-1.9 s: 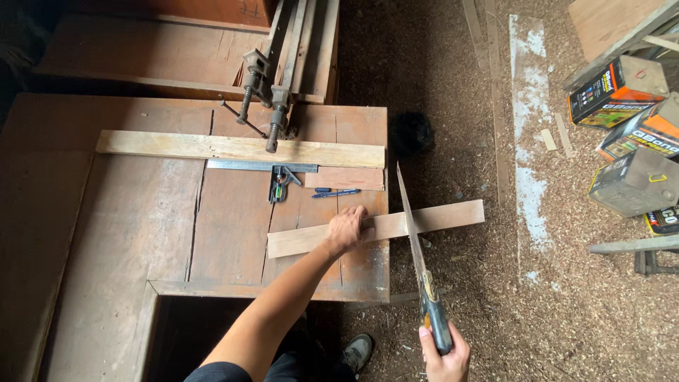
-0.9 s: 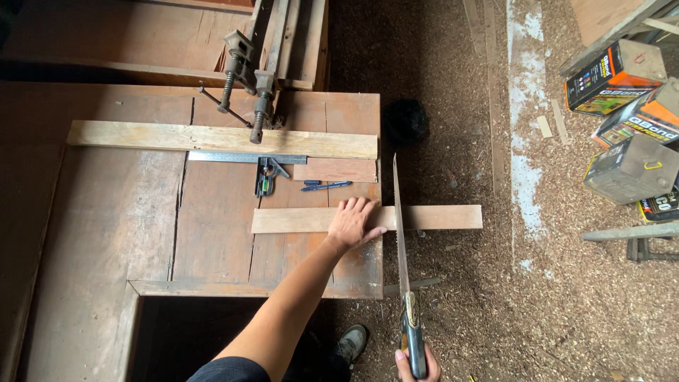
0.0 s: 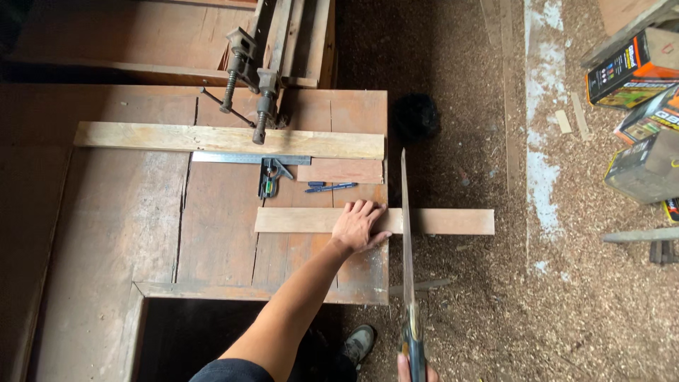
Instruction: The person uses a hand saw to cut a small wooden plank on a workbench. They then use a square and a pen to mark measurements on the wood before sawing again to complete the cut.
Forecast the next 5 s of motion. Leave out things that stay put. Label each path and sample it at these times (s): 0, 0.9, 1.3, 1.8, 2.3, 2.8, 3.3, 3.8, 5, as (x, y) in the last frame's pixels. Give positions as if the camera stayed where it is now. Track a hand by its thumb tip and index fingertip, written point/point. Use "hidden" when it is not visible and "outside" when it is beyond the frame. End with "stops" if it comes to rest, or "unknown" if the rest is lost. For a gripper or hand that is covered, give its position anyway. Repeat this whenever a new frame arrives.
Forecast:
hand saw: (408, 271) (408, 254) (410, 265) (407, 265) (407, 265) (403, 266) (403, 269) (404, 264) (400, 242)
left hand: (391, 234)/(383, 202) (393, 229)/(386, 198) (392, 228)/(383, 198) (390, 229)/(381, 198) (390, 231)/(382, 200) (387, 230)/(379, 199) (388, 231)/(380, 201) (386, 234)/(379, 203) (385, 245)/(381, 217)
right hand: (406, 344)/(407, 344) (391, 329)/(400, 333) (402, 340)/(405, 342) (399, 346)/(402, 343) (399, 347)/(401, 349) (394, 348)/(397, 350) (393, 344)/(396, 347) (394, 344)/(396, 344) (380, 302)/(379, 312)

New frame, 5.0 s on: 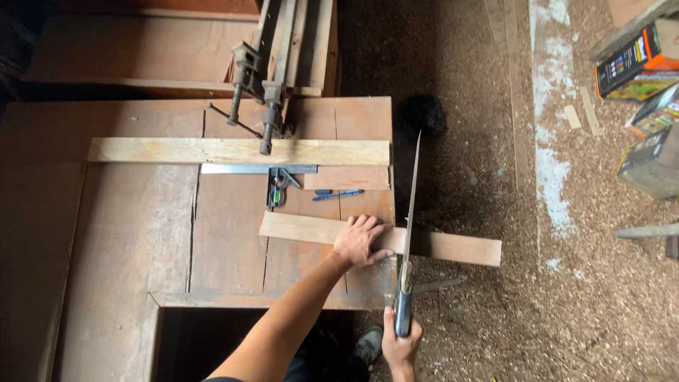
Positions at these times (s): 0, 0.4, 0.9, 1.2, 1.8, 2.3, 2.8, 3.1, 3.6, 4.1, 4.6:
hand saw: (406, 249) (401, 274) (408, 247) (405, 274) (413, 279) (414, 251) (414, 255) (413, 248) (415, 266) (413, 254) (414, 282)
thin pale wooden plank: (380, 238) (379, 235) (379, 231) (379, 235) (379, 223) stops
left hand: (391, 254)/(385, 225) (393, 250)/(386, 218) (390, 248)/(380, 217) (392, 251)/(384, 218) (394, 236)/(383, 207) (393, 244)/(387, 213) (395, 242)/(388, 211) stops
right hand: (389, 312)/(388, 321) (382, 345)/(387, 351) (396, 319)/(395, 327) (395, 334)/(395, 340) (406, 346)/(410, 352) (405, 301)/(404, 313) (403, 308)/(403, 318) (410, 300)/(410, 310) (405, 309)/(407, 318) (402, 312)/(404, 323) (404, 354)/(414, 355)

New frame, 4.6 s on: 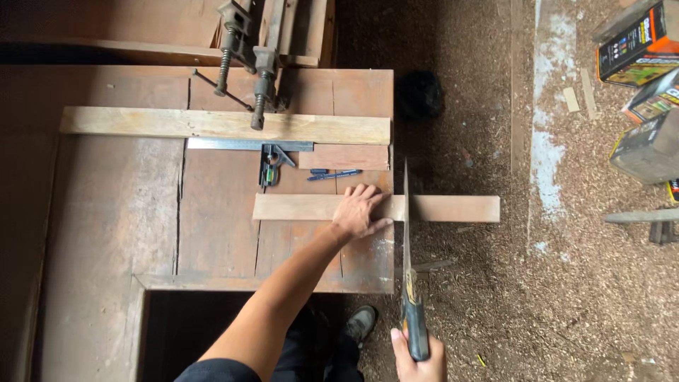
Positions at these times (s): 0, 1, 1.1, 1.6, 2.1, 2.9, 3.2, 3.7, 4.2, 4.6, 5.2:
hand saw: (408, 267) (412, 262) (408, 230) (406, 238) (406, 247) (405, 229) (407, 262) (407, 262) (408, 274) (404, 236) (408, 259)
thin pale wooden plank: (377, 208) (373, 207) (375, 205) (373, 212) (369, 209) (372, 207) (370, 210) (372, 212) (369, 215) (370, 217) (373, 223)
left hand: (392, 222)/(385, 191) (389, 224)/(379, 192) (389, 220)/(381, 191) (390, 229)/(383, 196) (386, 224)/(379, 193) (389, 223)/(380, 192) (387, 226)/(380, 194) (386, 230)/(381, 197) (387, 233)/(381, 200) (383, 235)/(379, 203) (385, 241)/(382, 209)
right hand: (396, 337)/(405, 338) (404, 316)/(405, 323) (392, 290)/(393, 299) (389, 282)/(390, 291) (397, 312)/(399, 322) (390, 279)/(392, 288) (397, 326)/(402, 336) (394, 325)/(399, 330) (397, 339)/(407, 342) (396, 290)/(394, 298) (398, 310)/(401, 317)

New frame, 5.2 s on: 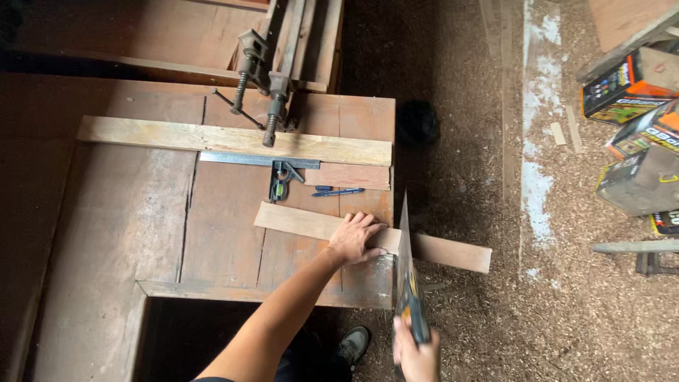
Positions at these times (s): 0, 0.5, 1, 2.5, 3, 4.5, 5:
hand saw: (406, 273) (407, 252) (411, 249) (408, 266) (409, 265) (409, 269) (411, 277)
right hand: (396, 323)/(399, 330) (395, 300)/(396, 307) (405, 302)/(405, 310) (401, 321)/(403, 330) (400, 314)/(404, 321) (406, 327)/(410, 336) (406, 334)/(410, 344)

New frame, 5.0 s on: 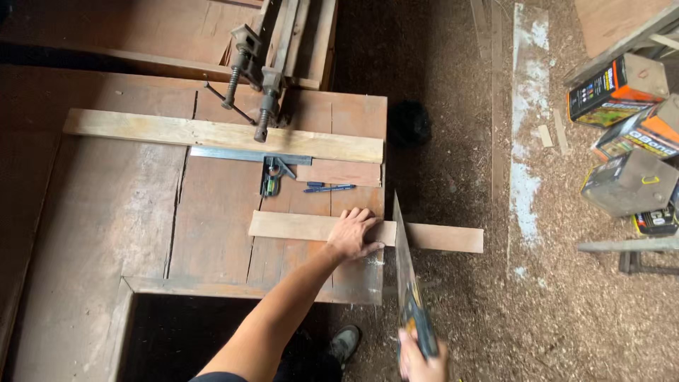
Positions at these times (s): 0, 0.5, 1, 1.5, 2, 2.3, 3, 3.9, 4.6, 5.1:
hand saw: (406, 278) (409, 284) (410, 287) (406, 291) (396, 318) (401, 308) (385, 250) (375, 237) (357, 218) (326, 200)
thin pale wooden plank: (366, 231) (369, 234) (369, 236) (365, 236) (319, 226) (322, 229) (330, 236) (321, 237) (317, 242) (317, 242)
left hand: (384, 248)/(378, 217) (385, 249)/(377, 220) (386, 252)/(379, 222) (383, 252)/(374, 222) (381, 245)/(370, 213) (385, 250)/(381, 215) (318, 257)/(312, 221) (293, 244)/(295, 222) (312, 224)/(313, 222) (269, 205)/(264, 214)
right hand: (401, 335)/(405, 344) (405, 340)/(408, 348) (406, 344)/(411, 352) (399, 354)/(405, 359) (388, 352)/(392, 362) (391, 346)/(393, 353) (357, 312)/(362, 315) (300, 277)/(315, 271) (291, 267)/(303, 230) (342, 233)/(343, 226)

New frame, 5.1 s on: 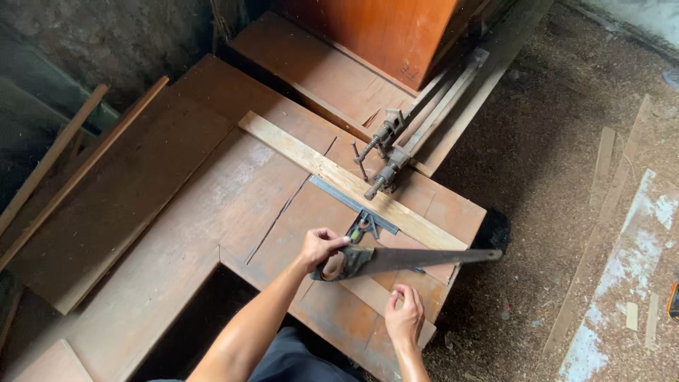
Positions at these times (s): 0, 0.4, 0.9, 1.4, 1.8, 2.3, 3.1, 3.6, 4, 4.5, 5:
hand saw: (395, 259) (365, 216) stops
short reddish wooden piece: (416, 253) (416, 253) (412, 244) (417, 247) (412, 251) (416, 259) (397, 304) (400, 309) stops
left hand: (347, 239)/(339, 243) (319, 186)/(311, 194) (351, 231)/(348, 221) (388, 257)/(401, 241) (388, 244)/(405, 232) (387, 266)/(403, 244) (357, 298)/(375, 273) (356, 298)/(375, 273) (357, 298)/(376, 268) (354, 297)/(370, 272) (358, 303)/(370, 277)
right hand: (395, 294)/(399, 288) (412, 276)/(424, 260) (412, 279)/(427, 254) (412, 281)/(423, 252) (417, 290)/(426, 258) (434, 303)/(430, 272) (425, 342)/(430, 336) (423, 339)/(429, 337) (426, 341)/(430, 338) (432, 341)/(436, 338) (438, 343)/(442, 340)

